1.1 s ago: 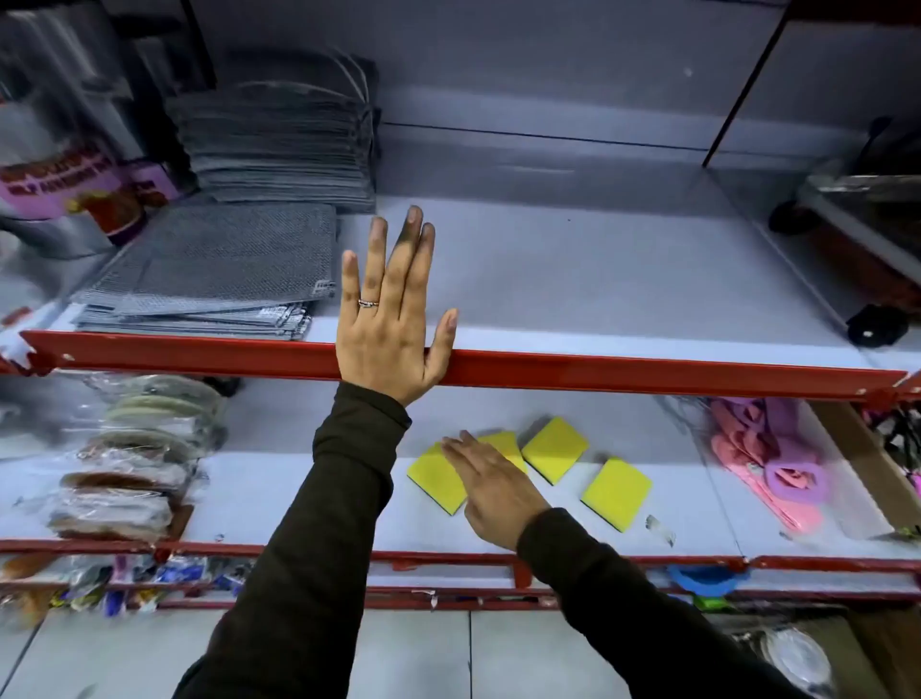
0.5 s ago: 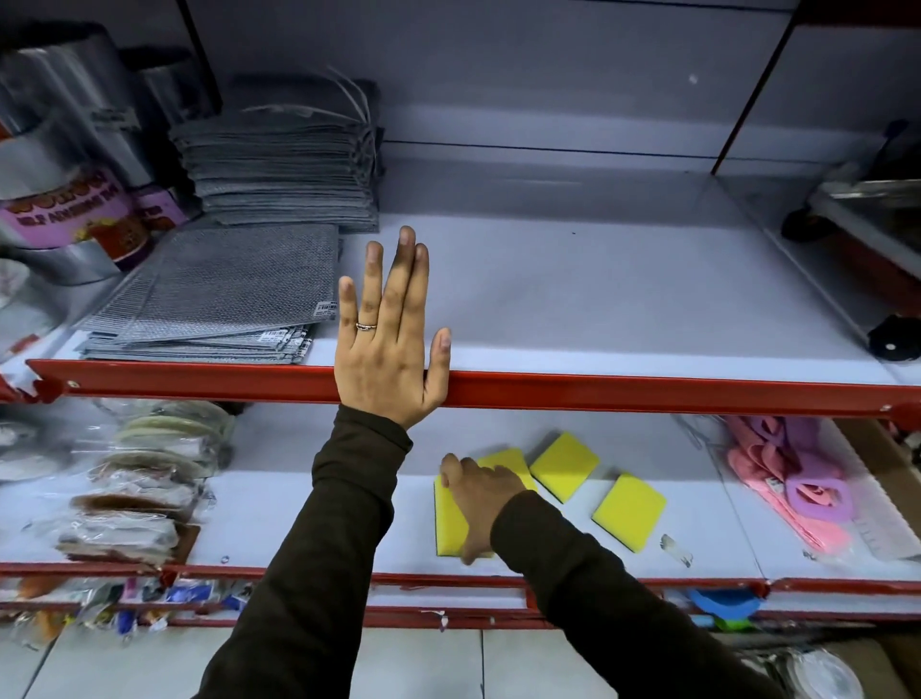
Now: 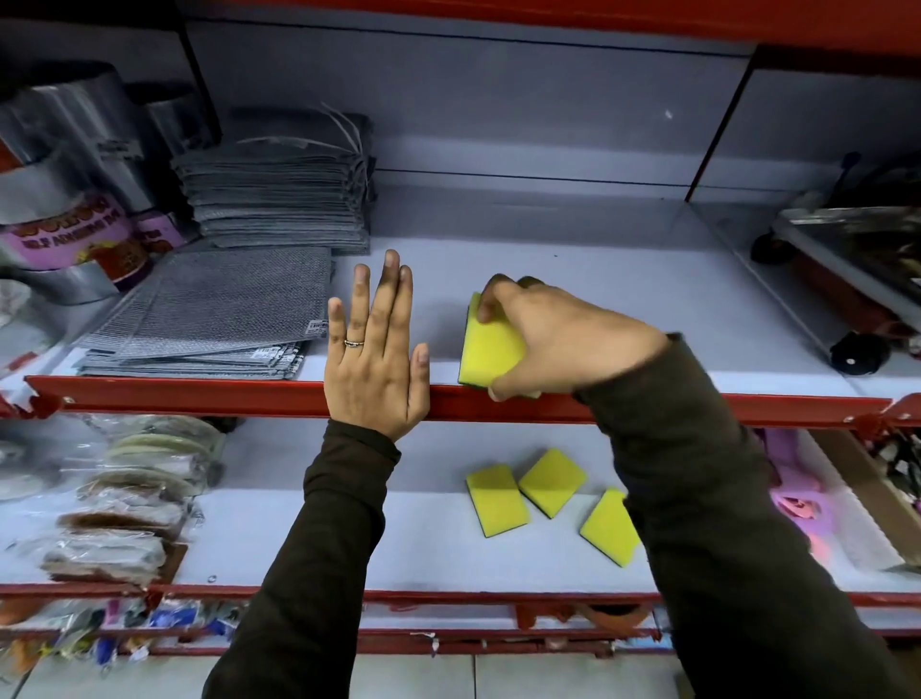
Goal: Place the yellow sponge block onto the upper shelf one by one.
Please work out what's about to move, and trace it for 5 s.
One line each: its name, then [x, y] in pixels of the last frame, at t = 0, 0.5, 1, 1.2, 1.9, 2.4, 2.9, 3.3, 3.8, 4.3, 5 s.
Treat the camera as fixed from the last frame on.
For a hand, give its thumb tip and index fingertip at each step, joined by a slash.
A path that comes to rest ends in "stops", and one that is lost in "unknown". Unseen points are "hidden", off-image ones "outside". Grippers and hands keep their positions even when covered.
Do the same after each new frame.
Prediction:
yellow sponge block: [497, 499] [497, 499] [491, 500] [492, 505] [573, 328] [566, 351] stops
yellow sponge block: [551, 481] [551, 481] [551, 481] [551, 481] [551, 481] [551, 481] [544, 482] [557, 537] [679, 335] [666, 353] [666, 353]
right hand: [490, 397]/[480, 324] [518, 364]/[490, 340] [515, 526]/[483, 471] [515, 529]/[488, 472] [577, 368]/[564, 298] [586, 487]/[574, 435] [528, 504]/[558, 456] [540, 579]/[539, 505] [667, 385]/[652, 286] [693, 520]/[681, 468] [603, 576]/[620, 520]

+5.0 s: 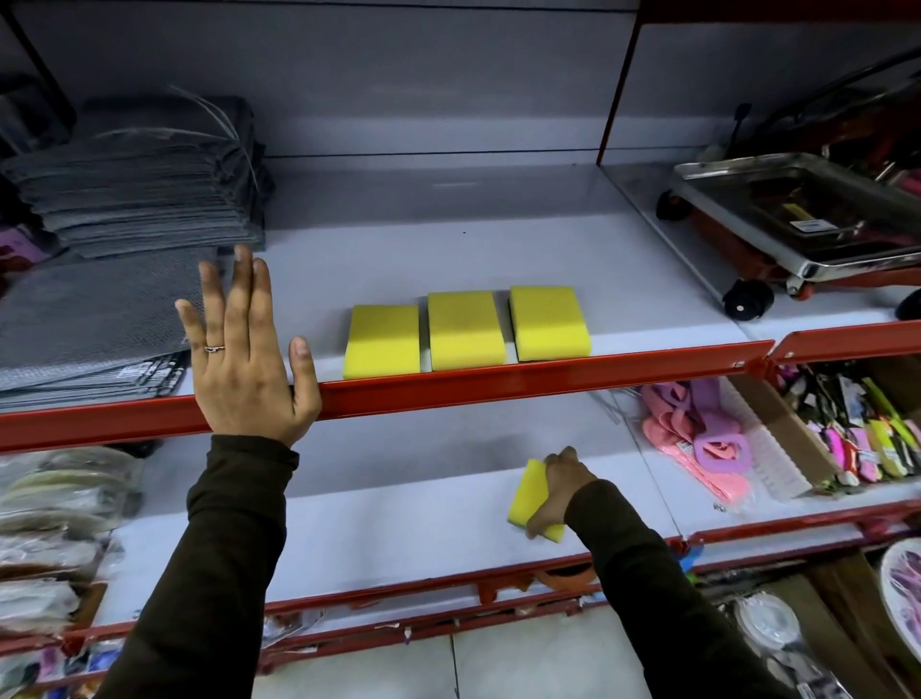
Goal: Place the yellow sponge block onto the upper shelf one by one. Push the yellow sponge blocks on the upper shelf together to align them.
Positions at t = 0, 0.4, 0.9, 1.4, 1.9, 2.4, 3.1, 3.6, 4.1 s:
yellow sponge block: [548, 323] [548, 323] [548, 323] [548, 323] [548, 323] [552, 321] [513, 331] [534, 332] [534, 332]
yellow sponge block: [538, 500] [608, 345] [617, 318] [619, 313] [619, 313] [623, 316] [584, 325] [601, 324] [601, 324]
left hand: [290, 330]/[238, 260] [288, 331]/[237, 261] [292, 329]/[242, 259] [395, 384]/[389, 346] [399, 389]/[396, 353] [582, 361]/[557, 320] [529, 383]/[525, 334] [460, 361]/[439, 318] [475, 348]/[447, 305]
right hand: [530, 546]/[549, 489] [598, 408]/[587, 290] [637, 344]/[602, 275] [486, 375]/[455, 330] [461, 396]/[439, 346] [634, 369]/[620, 323] [594, 390]/[574, 336] [600, 367]/[581, 323] [604, 367]/[575, 318]

